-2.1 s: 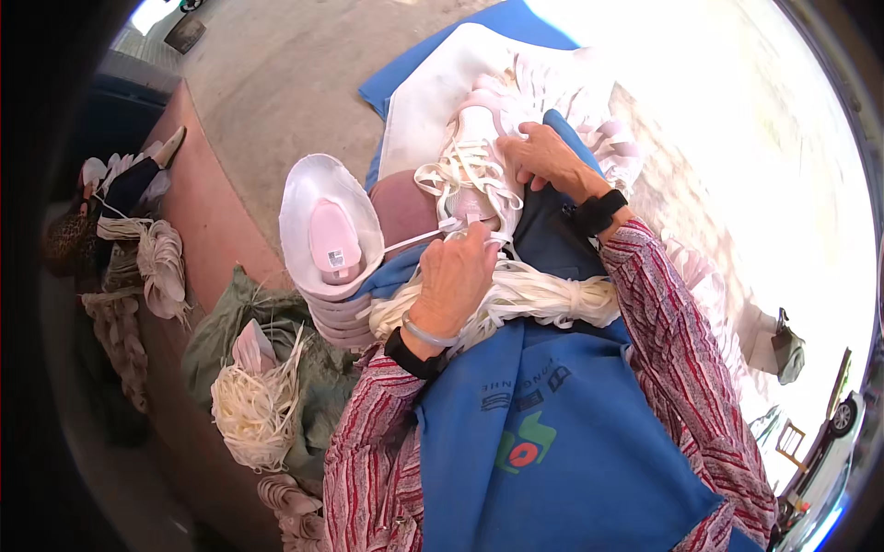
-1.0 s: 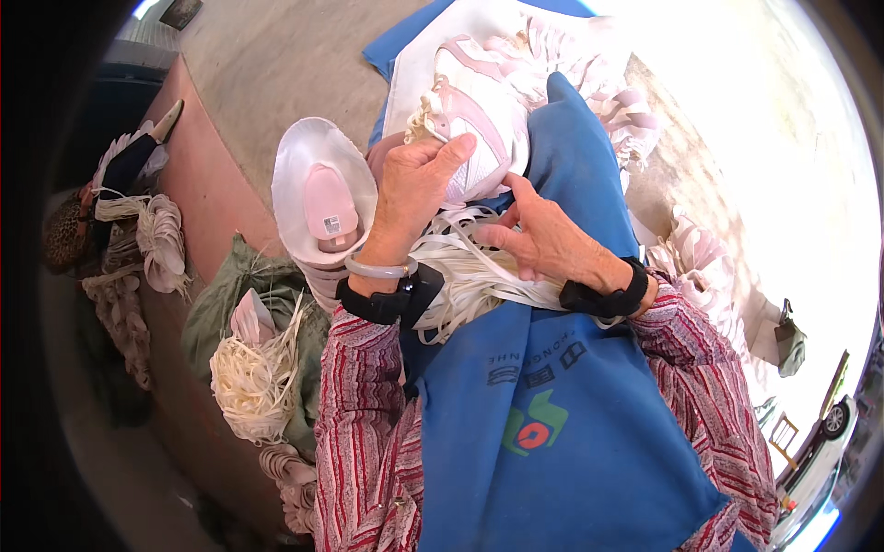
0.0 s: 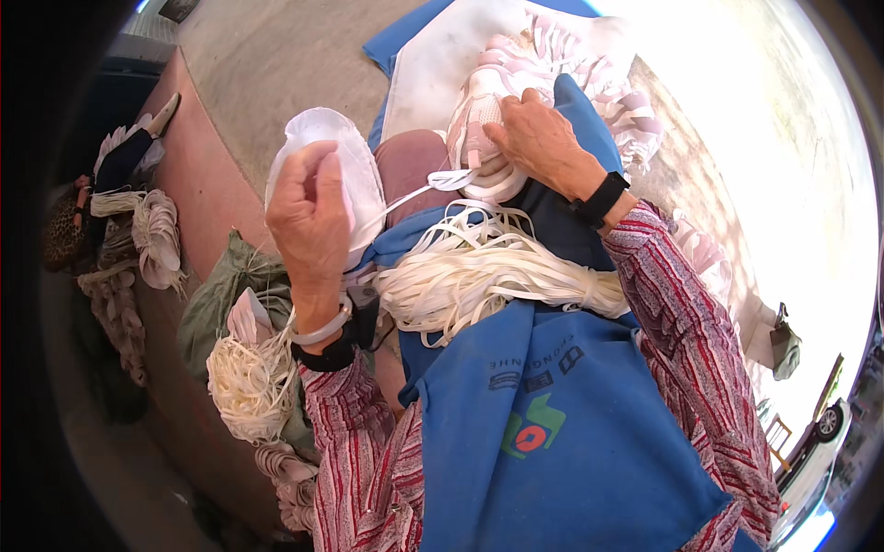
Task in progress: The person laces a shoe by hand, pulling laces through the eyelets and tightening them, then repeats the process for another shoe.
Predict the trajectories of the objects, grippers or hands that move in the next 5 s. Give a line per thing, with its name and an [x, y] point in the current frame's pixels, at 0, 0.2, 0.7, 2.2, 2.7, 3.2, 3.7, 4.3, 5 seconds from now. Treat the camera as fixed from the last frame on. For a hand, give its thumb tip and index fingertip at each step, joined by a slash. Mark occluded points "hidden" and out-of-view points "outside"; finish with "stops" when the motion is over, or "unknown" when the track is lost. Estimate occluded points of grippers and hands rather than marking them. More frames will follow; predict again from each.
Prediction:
pink and white shoe upper: [478, 127] [479, 125] [476, 127] [481, 124] [490, 126] [499, 126] [492, 131] [505, 130] [518, 128]
left hand: [341, 159]/[329, 150] [451, 144]/[438, 134] [446, 173]/[433, 147] [443, 82]/[466, 93] [456, 77]/[470, 87] [486, 94]/[456, 84] [483, 108]/[433, 78] [491, 145]/[473, 79] [497, 194]/[501, 170]
right hand: [497, 132]/[511, 116] [504, 147]/[510, 130] [503, 168]/[505, 141] [517, 186]/[515, 152] [513, 189]/[524, 151] [533, 173]/[533, 157] [532, 152]/[530, 135] [538, 152]/[535, 137] [598, 207]/[591, 201]

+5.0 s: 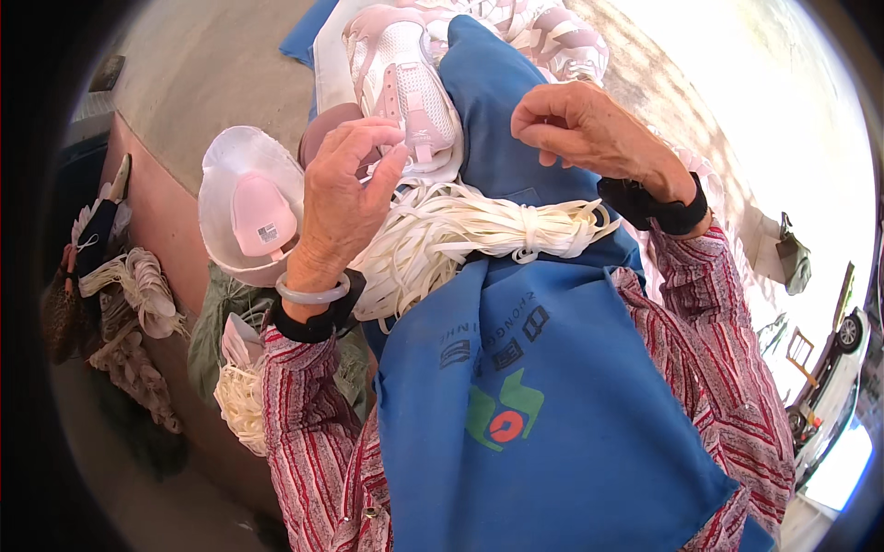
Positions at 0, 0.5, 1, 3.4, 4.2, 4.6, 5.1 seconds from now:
white shoelace: hidden [592, 211] [600, 234] [376, 115] [401, 142] [382, 125] [392, 146]
left hand: [403, 163]/[400, 136] [530, 253]/[545, 208] [525, 243]/[543, 206] [394, 101]/[472, 97] [334, 129]/[355, 127] [423, 157]/[401, 138] [429, 210]/[430, 204]
right hand: [529, 145]/[523, 140] [603, 215]/[593, 203] [613, 228]/[608, 227] [495, 121]/[473, 128] [454, 109]/[452, 111] [392, 140]/[404, 146] [381, 127]/[393, 160]

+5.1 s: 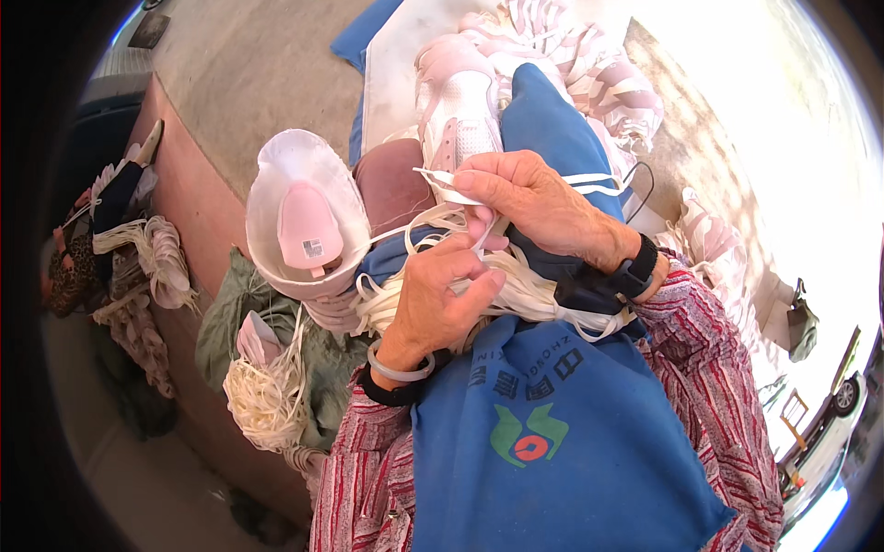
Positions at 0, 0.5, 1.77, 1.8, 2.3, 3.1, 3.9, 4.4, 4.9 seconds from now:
pink and white shoe upper: [460, 115] [460, 115] [470, 124] [471, 123] [468, 130] [468, 130] [476, 131] stops
white shoelace: [463, 201] [458, 232] [595, 173] [596, 172] [503, 175] [514, 173] [520, 172] stops
left hand: [487, 268]/[488, 262] [335, 168]/[365, 159] [476, 204]/[484, 172] [478, 207]/[486, 177] [442, 187]/[444, 167] [463, 144]/[452, 127] [466, 129]/[467, 121] stops
right hand: [459, 185]/[463, 219] [483, 186]/[481, 202] [509, 191]/[513, 164] [509, 189]/[512, 162] [541, 172]/[543, 164] [535, 133]/[535, 126] [499, 120]/[504, 114] stops

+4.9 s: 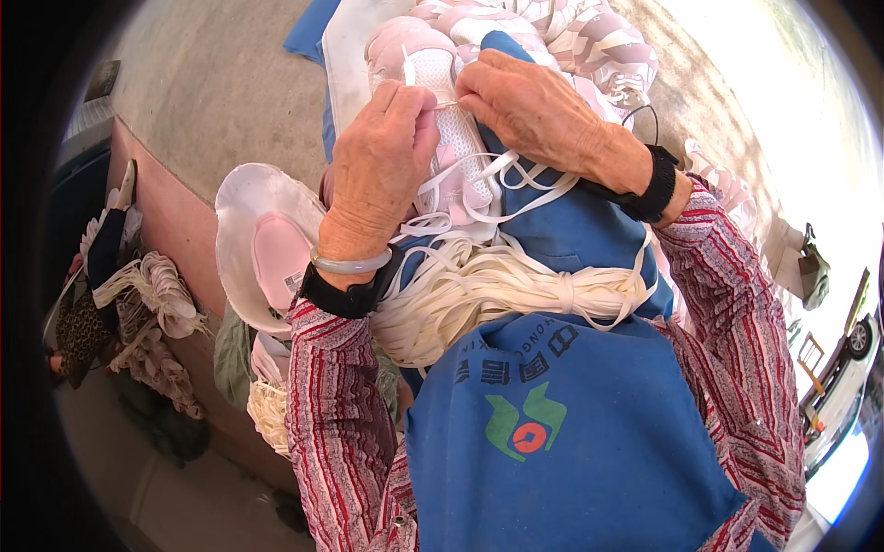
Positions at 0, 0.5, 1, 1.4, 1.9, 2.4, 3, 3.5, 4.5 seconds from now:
white shoelace: [503, 159] [500, 161] [501, 164] [501, 167] [508, 166] [508, 174] [507, 183] [507, 201] [515, 175]
left hand: [426, 113]/[428, 105] [427, 115]/[424, 106] [429, 118]/[426, 110] [429, 116]/[426, 109] [431, 116]/[429, 111] [434, 127]/[428, 115] [423, 137]/[414, 120] [421, 138]/[414, 124] [426, 124]/[418, 116]
right hand: [465, 102]/[471, 93] [462, 110]/[471, 99] [465, 108]/[472, 97] [467, 112]/[471, 100] [475, 107]/[471, 94] [474, 126]/[465, 106] [458, 117]/[461, 111] [452, 121]/[447, 109] [483, 101]/[478, 92]

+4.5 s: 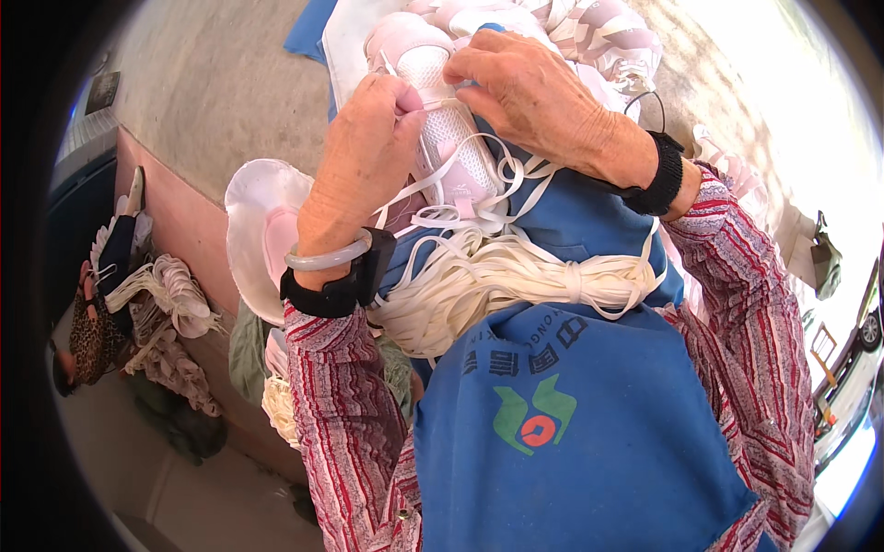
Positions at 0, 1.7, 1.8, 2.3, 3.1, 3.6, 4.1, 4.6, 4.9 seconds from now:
pink and white shoe upper: [441, 110] [419, 120] [419, 120] [432, 108] [425, 104] stops
white shoelace: [506, 159] [374, 137] [345, 146] [296, 159] [272, 256] [273, 255] [271, 253] [416, 97] [413, 99]
left hand: [414, 113]/[407, 105] [226, 205]/[268, 179] [138, 273]/[160, 253] [112, 462]/[109, 451] [153, 353]/[193, 332] [359, 213]/[383, 178] [165, 427]/[157, 417] [370, 124]/[368, 106] [379, 123]/[378, 122]
right hand: [467, 87]/[463, 78] [449, 81]/[438, 84] [475, 99]/[473, 92] [498, 149]/[504, 106] [435, 91]/[413, 62] [325, 213]/[318, 168] unknown

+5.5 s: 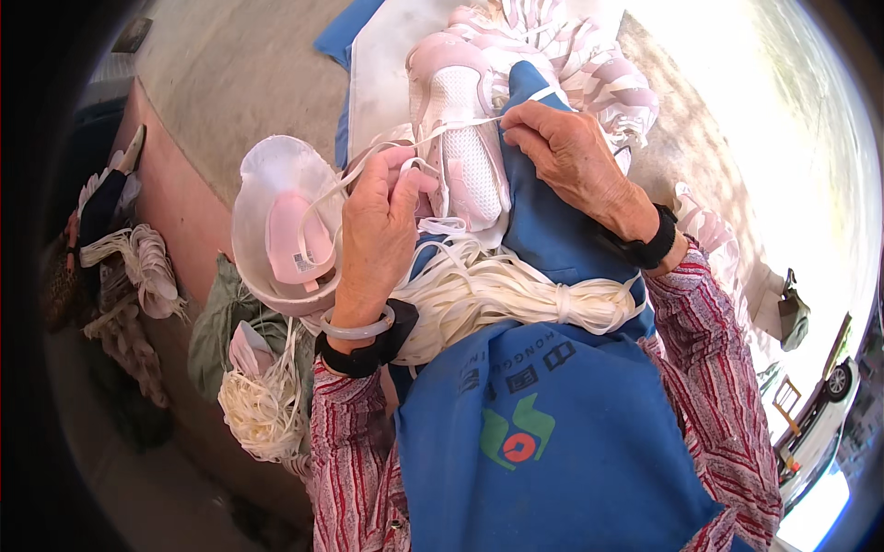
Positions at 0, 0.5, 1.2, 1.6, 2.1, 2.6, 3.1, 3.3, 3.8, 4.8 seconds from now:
pink and white shoe upper: [459, 130] [459, 130] [459, 130] [459, 130] [459, 130] [454, 136] [451, 138] [452, 138] [449, 138] [478, 126]
white shoelace: [453, 126] [451, 127] [453, 126] [452, 125] [453, 125] [448, 128] [442, 133] [439, 133] [418, 121] [450, 101]
left hand: [413, 173]/[415, 159] [423, 190]/[433, 186] [414, 136]/[413, 136] [418, 131]/[417, 129] [424, 125]/[419, 127] [434, 156]/[416, 123] [425, 156]/[415, 145] [420, 149]/[414, 137] [419, 145]/[424, 132] [476, 138]/[469, 128]
right hand: [514, 132]/[507, 125] [510, 128]/[505, 117] [495, 123]/[497, 119] [489, 120]/[491, 119] [483, 125]/[486, 119] [487, 128]/[482, 123] [487, 146]/[488, 136] [479, 131]/[482, 126] [470, 131]/[482, 125] [506, 144]/[503, 133]

